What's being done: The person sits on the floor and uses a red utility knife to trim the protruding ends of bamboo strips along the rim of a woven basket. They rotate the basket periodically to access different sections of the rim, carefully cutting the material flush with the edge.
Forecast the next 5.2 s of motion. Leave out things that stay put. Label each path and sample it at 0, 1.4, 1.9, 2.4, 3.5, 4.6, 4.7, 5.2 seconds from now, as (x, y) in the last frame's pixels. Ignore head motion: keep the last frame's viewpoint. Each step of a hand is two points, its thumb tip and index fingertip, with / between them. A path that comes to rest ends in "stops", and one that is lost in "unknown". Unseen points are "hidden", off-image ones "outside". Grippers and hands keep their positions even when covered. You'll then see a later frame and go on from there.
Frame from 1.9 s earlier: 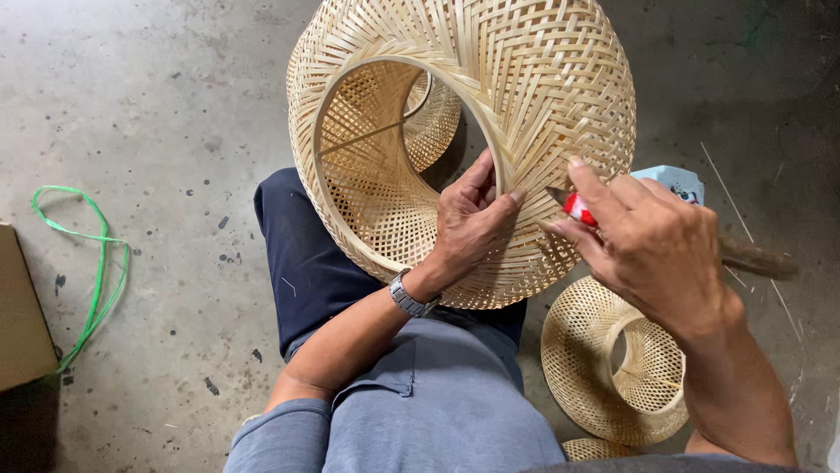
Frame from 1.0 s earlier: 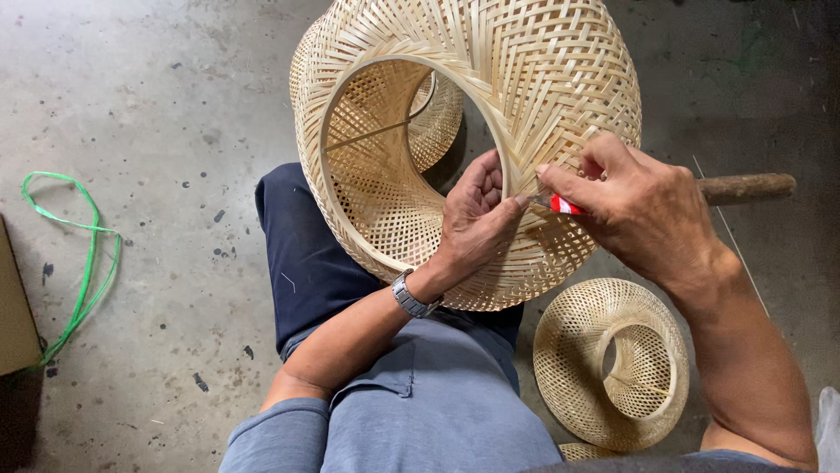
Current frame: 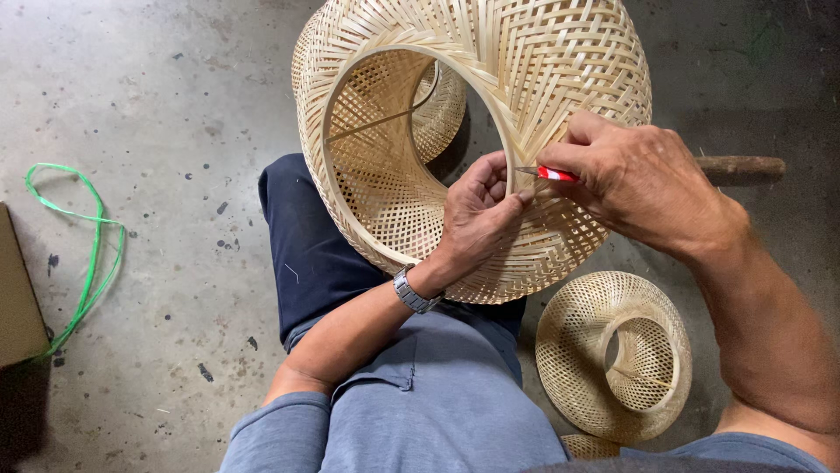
red-banded knife with long wooden handle: (554, 173) (578, 194) (578, 194) (577, 201) (573, 211) (564, 209) (584, 202) (603, 197)
right hand: (551, 191)/(541, 166) (559, 214)/(553, 175) (553, 221)/(543, 179) (553, 222)/(542, 182) (580, 229)/(583, 205) (561, 214)/(570, 205) (575, 207)/(583, 187) (585, 203)/(587, 161)

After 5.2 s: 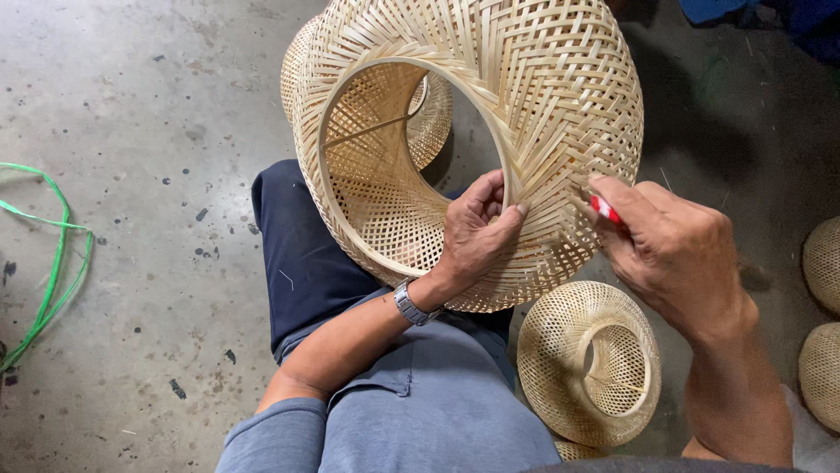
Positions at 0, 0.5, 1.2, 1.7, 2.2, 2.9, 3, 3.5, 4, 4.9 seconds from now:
large woven bamboo basket: (469, 141) (471, 140) (474, 144) (478, 149) (481, 148) (480, 144) (482, 146) (488, 140) (467, 112) (462, 106)
red-banded knife with long wooden handle: (605, 209) (572, 212) (556, 199) (544, 211) (540, 224) (685, 210) (680, 211) (657, 215) (629, 210) (577, 201)
left hand: (523, 206)/(524, 173) (522, 205)/(521, 175) (522, 216)/(523, 178) (524, 226)/(522, 187) (519, 229)/(525, 186) (534, 214)/(529, 177) (540, 213)/(532, 178) (465, 72)/(494, 83) (504, 96)/(494, 56) (518, 112)/(501, 65)
right hand: (588, 214)/(591, 175) (560, 221)/(555, 178) (553, 217)/(548, 186) (548, 227)/(553, 207) (550, 236)/(543, 214) (617, 199)/(664, 160) (621, 205)/(676, 153) (615, 220)/(638, 161) (625, 211)/(621, 183) (557, 205)/(605, 152)

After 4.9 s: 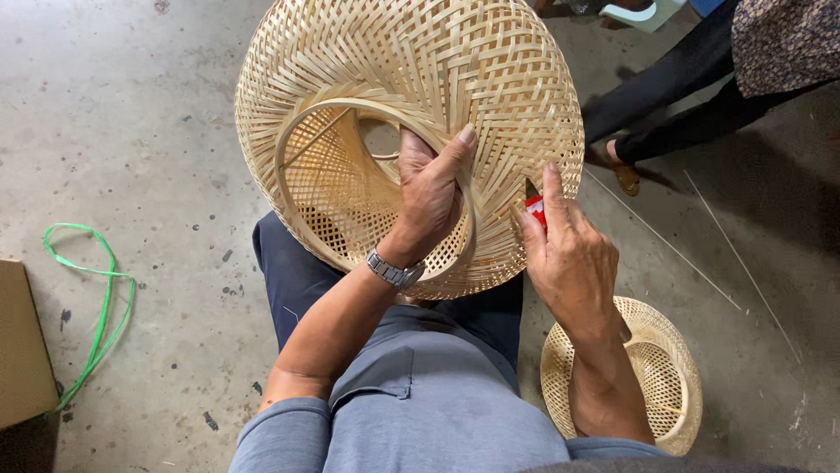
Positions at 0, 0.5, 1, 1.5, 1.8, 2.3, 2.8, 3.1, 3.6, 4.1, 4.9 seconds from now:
large woven bamboo basket: (411, 137) (413, 137) (409, 143) (423, 144) (418, 146) (430, 153) (421, 143) (418, 147) (431, 152) (438, 155) (446, 162)
red-banded knife with long wooden handle: (535, 212) (562, 214) (557, 217) (551, 220) (634, 331) (589, 202) (548, 219) (536, 209) (569, 223) (665, 303) (541, 249)
left hand: (463, 135)/(442, 95) (470, 130)/(447, 88) (457, 128)/(438, 91) (454, 124)/(441, 92) (454, 125)/(438, 91) (444, 122)/(431, 90) (458, 121)/(444, 84) (455, 120)/(442, 85) (460, 124)/(446, 89) (464, 123)/(456, 92) (470, 131)/(468, 100)
right hand: (519, 218)/(554, 161) (528, 209)/(537, 165) (614, 186)/(644, 152) (531, 227)/(573, 163) (526, 225)/(541, 174) (579, 206)/(597, 165) (528, 231)/(558, 167) (526, 227)/(541, 172) (554, 235)/(536, 188) (567, 229)/(570, 198) (536, 261)/(532, 213)

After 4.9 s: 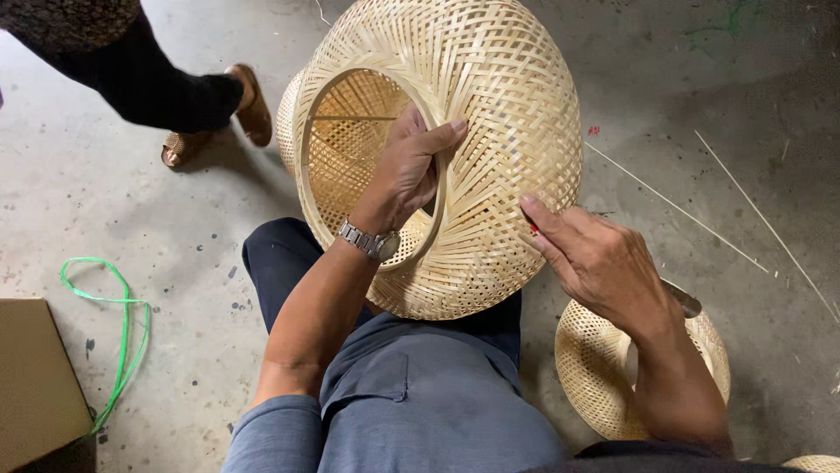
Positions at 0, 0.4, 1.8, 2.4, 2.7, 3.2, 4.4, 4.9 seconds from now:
red-banded knife with long wooden handle: (535, 230) (574, 231) (569, 207) (542, 202) (538, 203) (540, 197) (540, 217) (539, 214)
left hand: (459, 119)/(456, 89) (458, 125)/(457, 100) (503, 205)/(490, 150) (509, 211)/(504, 157) (509, 212)/(505, 157) (513, 212)/(506, 159) (517, 204)/(516, 153) (513, 204)/(515, 156)
right hand: (532, 243)/(523, 194) (552, 234)/(539, 207) (574, 229)/(572, 179) (548, 220)/(560, 192) (546, 222)/(555, 196) (553, 214)/(551, 196) (566, 229)/(563, 213) (561, 224)/(559, 200)

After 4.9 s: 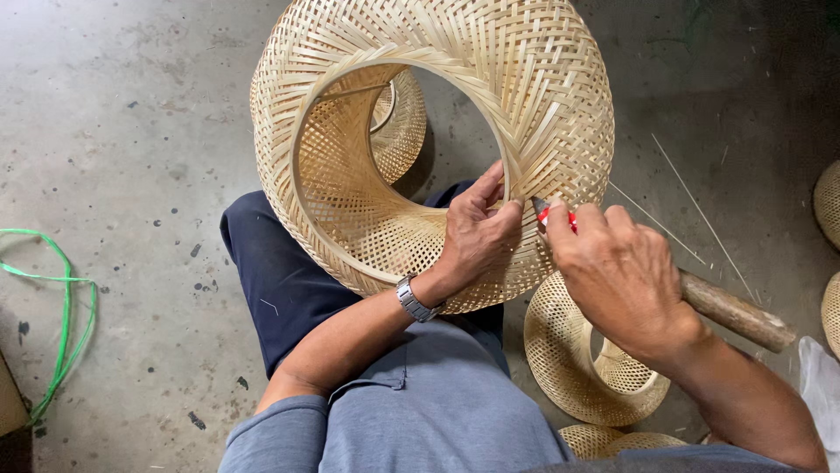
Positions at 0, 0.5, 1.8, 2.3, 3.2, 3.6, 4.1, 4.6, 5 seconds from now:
red-banded knife with long wooden handle: (549, 218) (550, 204) (528, 208) (553, 199) (553, 204) (529, 214) (534, 211) (571, 208) (597, 205)
left hand: (517, 204)/(521, 154) (515, 194)/(515, 153) (501, 211)/(513, 162) (496, 204)/(515, 165) (480, 187)/(516, 169) (472, 175)/(518, 167) (486, 175)/(531, 167) (474, 173)/(525, 167) (463, 171)/(517, 164)
right hand: (572, 230)/(570, 205) (554, 225)/(563, 192) (529, 231)/(527, 194) (530, 217)/(522, 172) (520, 218)/(515, 175) (529, 226)/(525, 167) (532, 225)/(535, 172) (517, 224)/(518, 180) (568, 194)/(579, 155)

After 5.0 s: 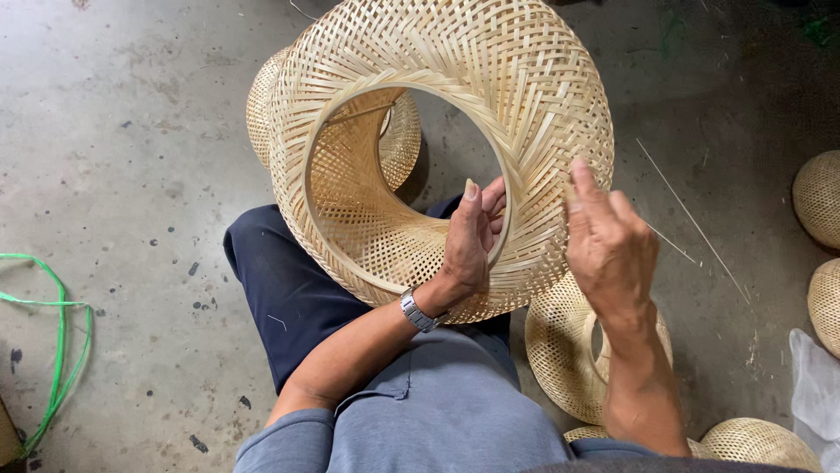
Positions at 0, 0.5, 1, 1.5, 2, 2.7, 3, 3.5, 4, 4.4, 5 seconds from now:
red-banded knife with long wooden handle: (600, 210) (627, 206) (566, 243) (570, 281) (571, 247) (536, 203) (531, 207) (528, 214) (536, 216) (602, 203) (592, 189)
left hand: (469, 183)/(520, 172) (455, 137)/(477, 164) (465, 157)/(473, 171) (474, 201)/(479, 192) (478, 213)/(481, 195) (480, 216)/(484, 194) (481, 217)/(484, 193) (483, 216)/(484, 188) (481, 213)/(483, 191) (489, 212)/(487, 211) (484, 213)/(470, 182)
right hand: (572, 201)/(581, 163) (606, 196)/(599, 202) (545, 234)/(539, 217) (551, 273)/(543, 266) (561, 247)/(570, 205) (537, 227)/(541, 189) (530, 224)/(532, 191) (509, 233)/(515, 201) (537, 231)/(537, 203) (578, 195)/(591, 170) (540, 197)/(577, 132)

